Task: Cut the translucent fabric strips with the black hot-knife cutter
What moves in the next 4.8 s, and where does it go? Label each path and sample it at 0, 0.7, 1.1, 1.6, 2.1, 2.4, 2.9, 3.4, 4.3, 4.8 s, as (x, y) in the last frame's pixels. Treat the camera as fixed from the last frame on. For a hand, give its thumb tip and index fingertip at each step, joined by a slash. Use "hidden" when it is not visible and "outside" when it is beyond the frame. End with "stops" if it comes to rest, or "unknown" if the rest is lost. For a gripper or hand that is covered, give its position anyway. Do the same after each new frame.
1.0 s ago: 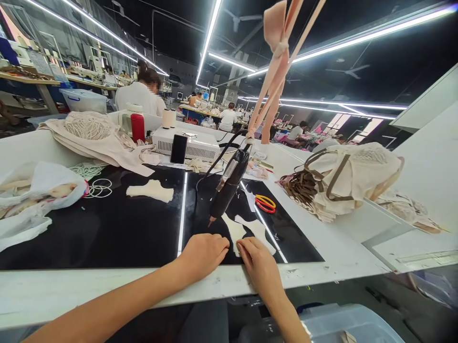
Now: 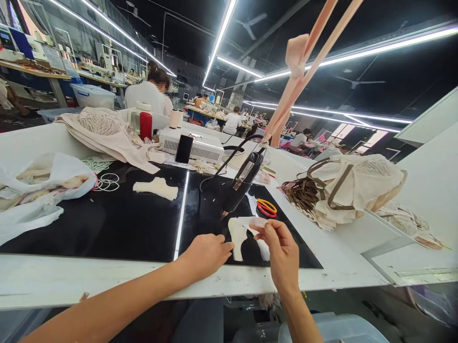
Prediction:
translucent fabric strip: (247, 223) (222, 259) (197, 277) (175, 267) (162, 253) (161, 249) (162, 247) (166, 246) (179, 228) (179, 227)
right hand: (266, 224)/(260, 227) (251, 282)/(241, 274) (223, 271)/(217, 265) (198, 268)/(195, 271) (187, 259)/(182, 264) (187, 255)/(180, 262) (178, 259)/(174, 266) (182, 241)/(180, 248) (249, 227)/(246, 226) (244, 229)/(248, 227)

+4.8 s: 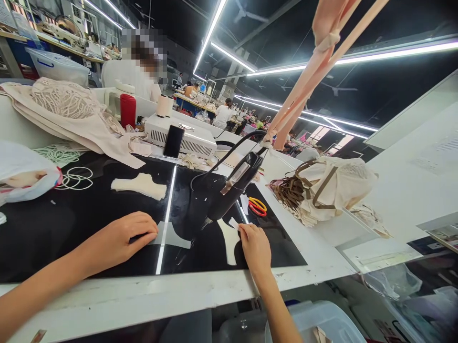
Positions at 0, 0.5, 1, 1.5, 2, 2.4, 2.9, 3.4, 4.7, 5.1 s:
translucent fabric strip: (252, 237) (252, 237) (252, 237) (252, 237) (252, 237) (251, 234) (254, 236) (252, 234) (263, 243) (266, 250)
translucent fabric strip: hidden hidden hidden hidden hidden hidden hidden (248, 233) (251, 242) (253, 249)
left hand: (156, 234)/(158, 241) (156, 234)/(158, 240) (155, 233)/(156, 239) (155, 233)/(157, 238) (153, 234)/(155, 237) (152, 234)/(154, 235) (151, 233)/(153, 234) (152, 233)/(153, 235) (258, 254)/(253, 260) (258, 255)/(257, 257)
right hand: (236, 229)/(239, 226) (237, 229)/(241, 224) (239, 228)/(241, 224) (241, 227)/(243, 223) (259, 247)/(256, 247) (258, 248)/(252, 250) (264, 237)/(263, 236) (265, 229)/(264, 227) (265, 241)/(256, 242) (263, 252)/(256, 247)

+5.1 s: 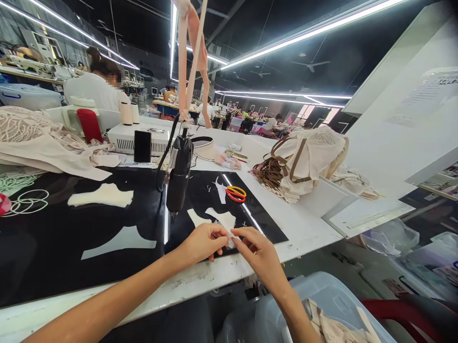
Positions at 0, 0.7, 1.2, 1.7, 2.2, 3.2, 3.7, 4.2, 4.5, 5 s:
translucent fabric strip: (230, 235) (230, 237) (243, 207) (242, 203) (245, 208) (181, 273) (153, 302) (145, 290) (139, 290) (111, 322)
translucent fabric strip: (230, 237) (230, 240) (229, 226) (232, 226) (230, 234) stops
left hand: (230, 242)/(231, 245) (227, 242)/(228, 245) (221, 241)/(225, 246) (224, 223)/(229, 223) (231, 231)/(235, 231) (183, 271)/(184, 277) (150, 306)/(153, 309) (117, 293)/(109, 301) (108, 284)/(94, 309) (90, 296)/(84, 308)
right hand: (234, 238)/(229, 234) (236, 236)/(231, 235) (262, 187)/(258, 187) (254, 184)/(253, 187) (262, 190)/(260, 190) (195, 246)/(189, 248) (157, 278)/(163, 281) (168, 268)/(175, 278) (164, 274)/(174, 288) (144, 312)/(150, 317)

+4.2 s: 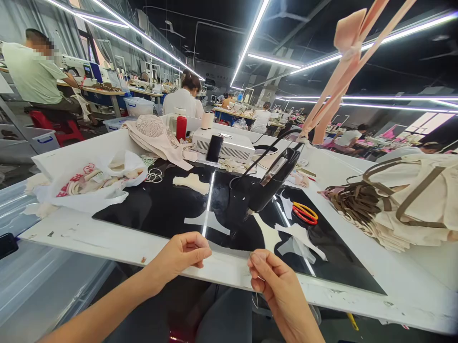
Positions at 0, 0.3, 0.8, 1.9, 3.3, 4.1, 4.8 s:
translucent fabric strip: (229, 261) (225, 259) (212, 270) (211, 232) (210, 223) (210, 222) (212, 220)
left hand: (215, 252)/(204, 256) (210, 244)/(196, 257) (204, 246)/(195, 252) (213, 224)/(210, 229) (204, 222)/(200, 226) (204, 221)/(199, 225) (213, 225)/(214, 226)
right hand: (252, 253)/(250, 264) (249, 255)/(249, 272) (241, 276)/(234, 284) (213, 224)/(215, 237) (219, 225)/(215, 227) stops

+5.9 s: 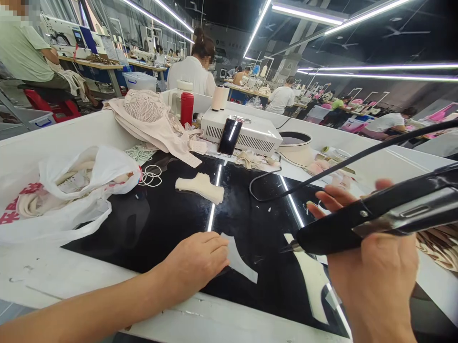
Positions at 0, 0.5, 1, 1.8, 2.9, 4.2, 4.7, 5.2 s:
black hot-knife cutter: (376, 215) (315, 195) (313, 195) (303, 191) (387, 243) (396, 259) (398, 251) (280, 206)
left hand: (227, 258)/(227, 259) (228, 257)/(227, 259) (228, 256)/(229, 258) (225, 256)/(225, 262) (230, 261)/(231, 254) (229, 261)/(231, 254) (221, 241)/(230, 235) (195, 256)/(197, 247)
right hand: (350, 213)/(372, 184) (274, 201)/(291, 183) (272, 199)/(291, 184) (265, 195)/(284, 180) (325, 244)/(341, 217) (333, 256)/(348, 229) (326, 244)/(343, 217) (239, 213)/(258, 189)

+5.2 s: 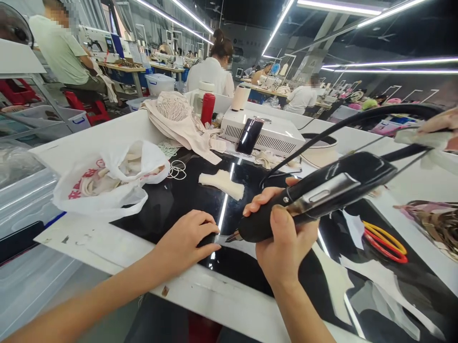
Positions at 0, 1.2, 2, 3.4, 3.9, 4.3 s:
black hot-knife cutter: (315, 196) (298, 195) (296, 200) (335, 196) (333, 199) (337, 205)
left hand: (216, 244)/(218, 237) (209, 248)/(217, 245) (206, 243)/(214, 242) (226, 264)/(244, 238) (227, 270)/(242, 238) (228, 274)/(242, 239)
right hand: (271, 202)/(288, 183) (256, 203)/(274, 185) (253, 206)/(270, 189) (283, 199)/(304, 187) (281, 202)/(301, 190) (280, 211)/(300, 195)

